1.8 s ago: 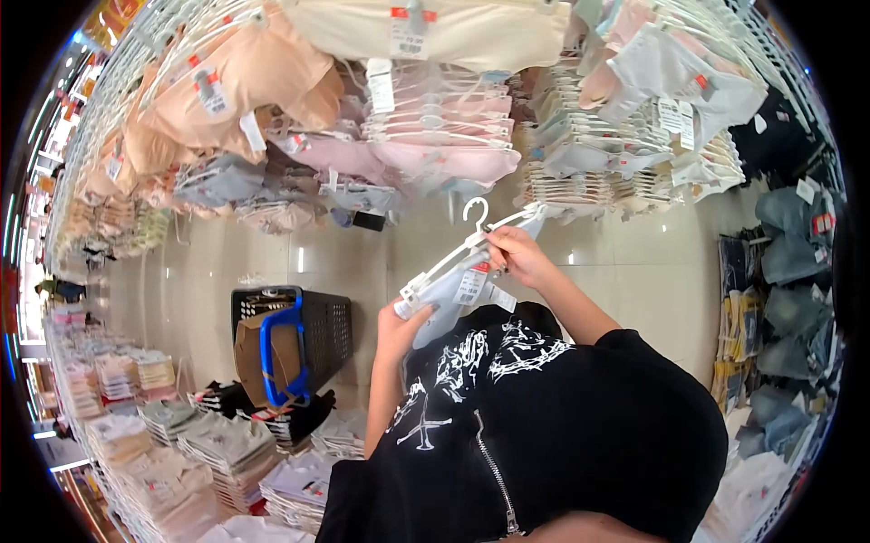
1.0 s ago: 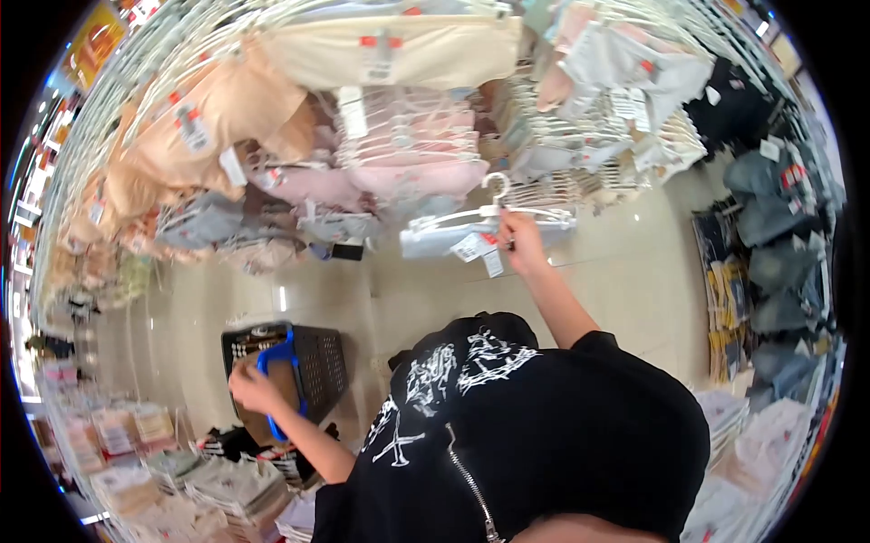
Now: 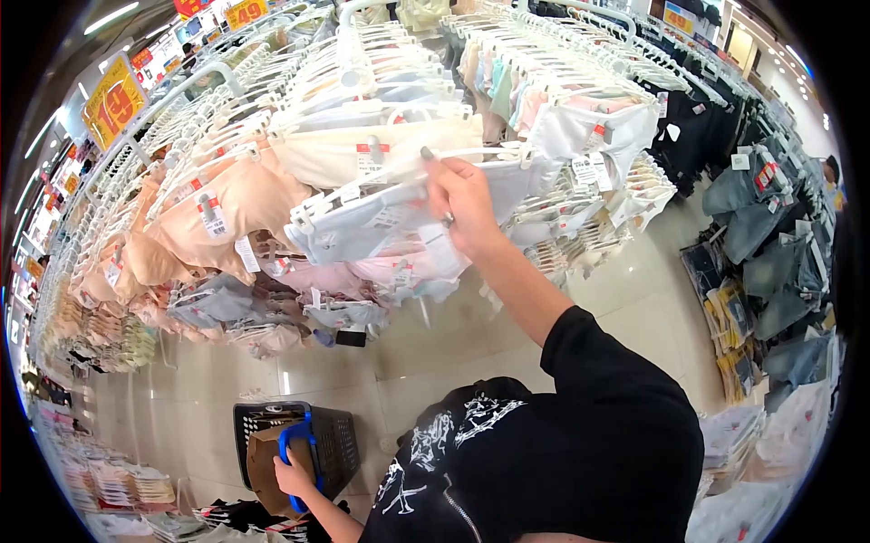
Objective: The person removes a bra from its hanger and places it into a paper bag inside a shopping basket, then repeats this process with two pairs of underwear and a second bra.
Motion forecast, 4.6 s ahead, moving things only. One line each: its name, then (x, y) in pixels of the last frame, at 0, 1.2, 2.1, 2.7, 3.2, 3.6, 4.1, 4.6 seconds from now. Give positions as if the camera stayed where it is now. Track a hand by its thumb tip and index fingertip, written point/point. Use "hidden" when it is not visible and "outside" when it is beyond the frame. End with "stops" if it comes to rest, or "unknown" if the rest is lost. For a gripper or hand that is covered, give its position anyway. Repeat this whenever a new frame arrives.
light blue bra on a white hanger: (401, 210) (452, 333) (500, 363) (579, 370) (645, 271) (686, 159) (676, 112) (670, 102)
black shopping basket with a blue handle: (302, 451) (295, 450) (328, 412) stops
left hand: (286, 450)/(283, 463) (293, 451)/(290, 464) (419, 430)/(409, 422) (407, 430)/(408, 433) (420, 394)/(418, 396) (488, 337)/(488, 339) (475, 365)/(476, 364) (479, 365)/(478, 364)
right hand: (429, 156)/(433, 184) (451, 320)/(460, 333) (481, 374)/(484, 381) (565, 363)/(562, 372) (662, 259)/(658, 268) (711, 154)/(711, 162) (697, 99)/(697, 107) (684, 86)/(685, 99)

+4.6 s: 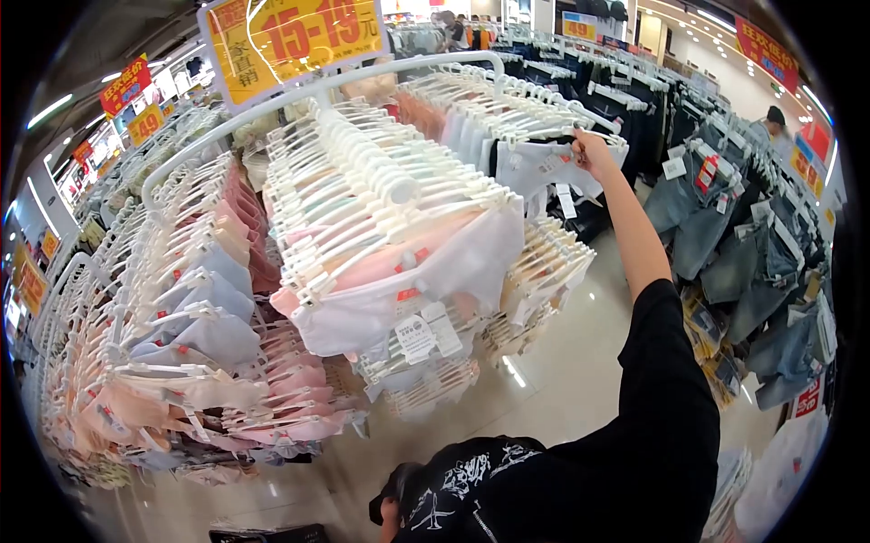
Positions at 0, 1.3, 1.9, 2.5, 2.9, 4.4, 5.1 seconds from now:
light blue bra on a white hanger: (557, 162) (536, 176) stops
bunch of light blue bras on hangers: (197, 312) (197, 312) (197, 312) (197, 312) (197, 312) (177, 317) (310, 377)
left hand: (396, 495)/(396, 493) outside outside outside outside outside outside
right hand: (577, 127)/(581, 146) (215, 370)/(198, 362) (230, 413)/(214, 403) (269, 449)/(252, 436) (220, 350)/(207, 325) (175, 278)/(179, 275) (267, 344)/(268, 339)

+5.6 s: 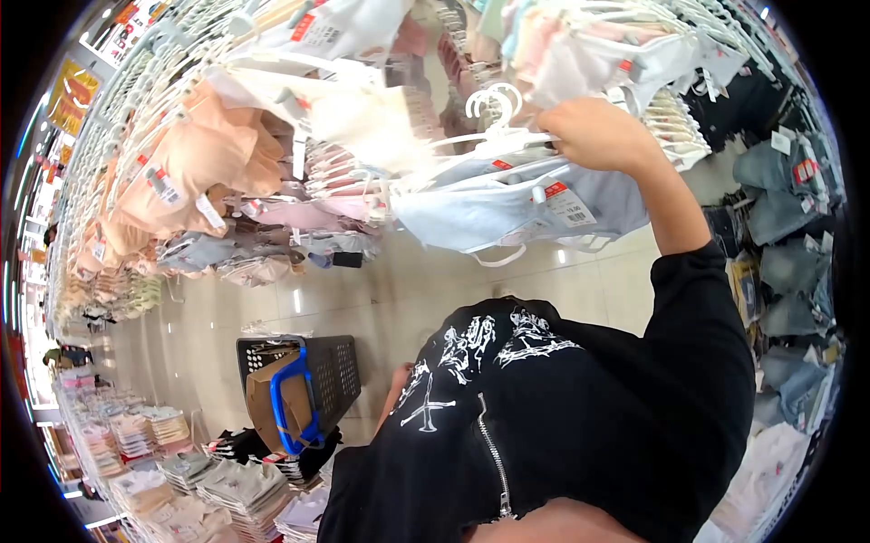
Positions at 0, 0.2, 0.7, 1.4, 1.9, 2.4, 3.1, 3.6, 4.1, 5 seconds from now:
bunch of light blue bras on hangers: (517, 204) (533, 207) (679, 173) (735, 99) (732, 90) (721, 83) (729, 95) (720, 90) (720, 81) (735, 47)
left hand: (414, 370)/(413, 370) (414, 363)/(413, 363) (427, 335)/(425, 336) (464, 314)/(462, 317) (470, 317)/(469, 317) stops
right hand: (562, 138)/(560, 135) (586, 160)/(582, 150) (728, 155)/(732, 147) (763, 89)/(765, 85) (757, 83)/(760, 69) (744, 61)/(739, 45) (759, 72)/(759, 67) (751, 70)/(750, 65) (760, 74)/(760, 59) unknown

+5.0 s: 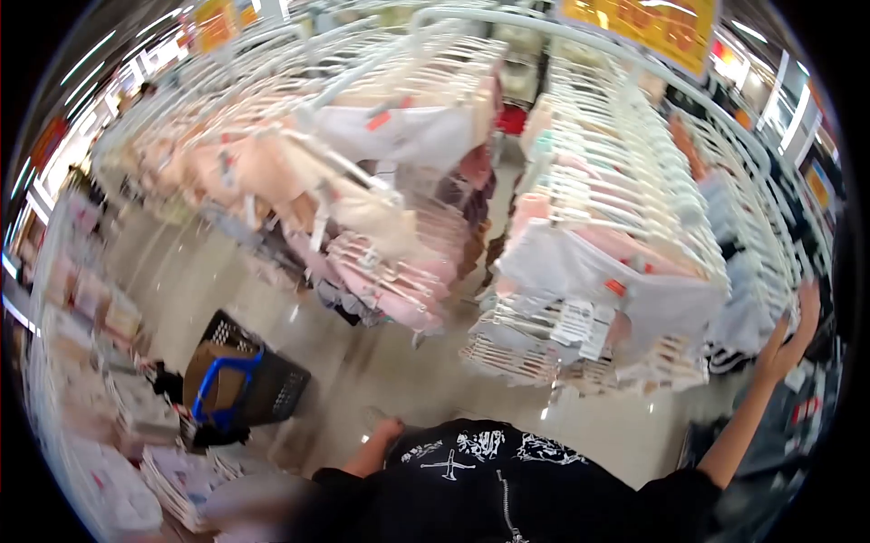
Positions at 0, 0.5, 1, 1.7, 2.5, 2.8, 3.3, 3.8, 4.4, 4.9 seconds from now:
cream bandeau bra on a white hanger: (351, 197) (351, 197) (353, 239) (350, 178) (353, 172) (353, 172) (353, 172) (353, 172) hidden hidden
pink bandeau bra with tags: hidden hidden hidden hidden hidden hidden (228, 389) (228, 389) (228, 389) (250, 390)
left hand: (403, 425)/(401, 426) (388, 439)/(388, 438) (373, 463)/(376, 464) (361, 433)/(362, 432) (333, 424)/(337, 425) (331, 410)/(335, 411) (331, 430)/(332, 432) (257, 405)/(260, 402) (201, 373)/(203, 372) (248, 402)/(249, 406)
right hand: (793, 312)/(805, 285) (376, 242)/(393, 171) (399, 188)/(384, 173) (410, 138)/(398, 123) (401, 119)/(383, 106) (433, 90)/(433, 80) (476, 89)/(460, 77) (251, 300)/(242, 295) (291, 329)/(294, 333) (281, 328)/(283, 331)

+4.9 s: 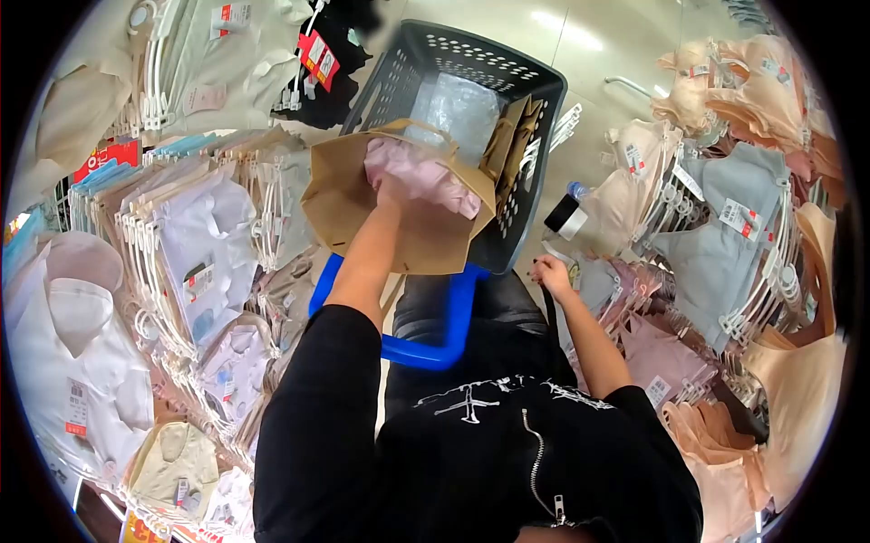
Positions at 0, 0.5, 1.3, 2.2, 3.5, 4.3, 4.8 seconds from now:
pink bandeau bra with tags: (421, 176) (401, 212) (420, 258) (322, 282) (400, 476) (486, 423) (416, 387)
white plastic clip hanger: hidden hidden hidden (608, 185) outside hidden (746, 428)
left hand: (399, 194)/(393, 192) (381, 250)/(380, 248) (403, 332)/(403, 322) (254, 307)/(255, 298) (306, 490)/(285, 466) (347, 361)/(340, 349) (208, 383)/(203, 363)
right hand: (537, 264)/(532, 263) (524, 235)/(521, 234) (538, 173)/(539, 170) (575, 193)/(577, 203) outside (656, 534)/(665, 532) (661, 424)/(667, 418)

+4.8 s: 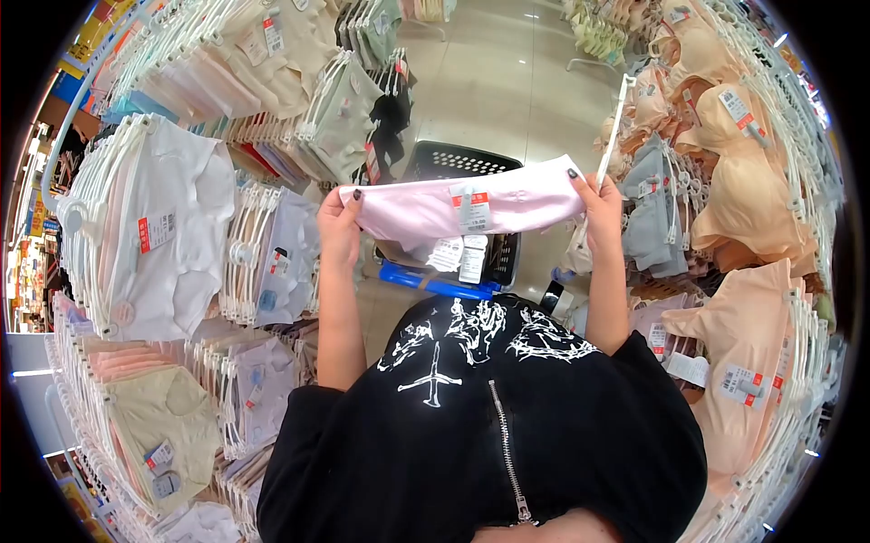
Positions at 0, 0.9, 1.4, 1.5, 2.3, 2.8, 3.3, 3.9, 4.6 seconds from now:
pink bandeau bra with tags: (465, 208) (436, 243) (405, 239) (409, 240) (430, 257) (428, 246) (427, 248) (427, 257) (413, 269)
white plastic clip hanger: (610, 149) (507, 166) (466, 195) (457, 203) (479, 227) (485, 233) (482, 240) (484, 252) (476, 264)
left hand: (358, 191)/(357, 186) (407, 224)/(405, 216) (397, 212)/(397, 202) (402, 211)/(406, 202) (416, 223)/(413, 209) (402, 213)/(402, 204) (405, 219)/(406, 208) (401, 221)/(403, 213) (409, 242)/(400, 223)
right hand: (576, 177)/(582, 180) (499, 164)/(487, 153) (471, 192)/(448, 214) (468, 202)/(445, 225) (434, 197)/(422, 185) (448, 193)/(442, 186) (446, 200)/(440, 199) (438, 221)/(433, 220) (428, 230)/(408, 212)

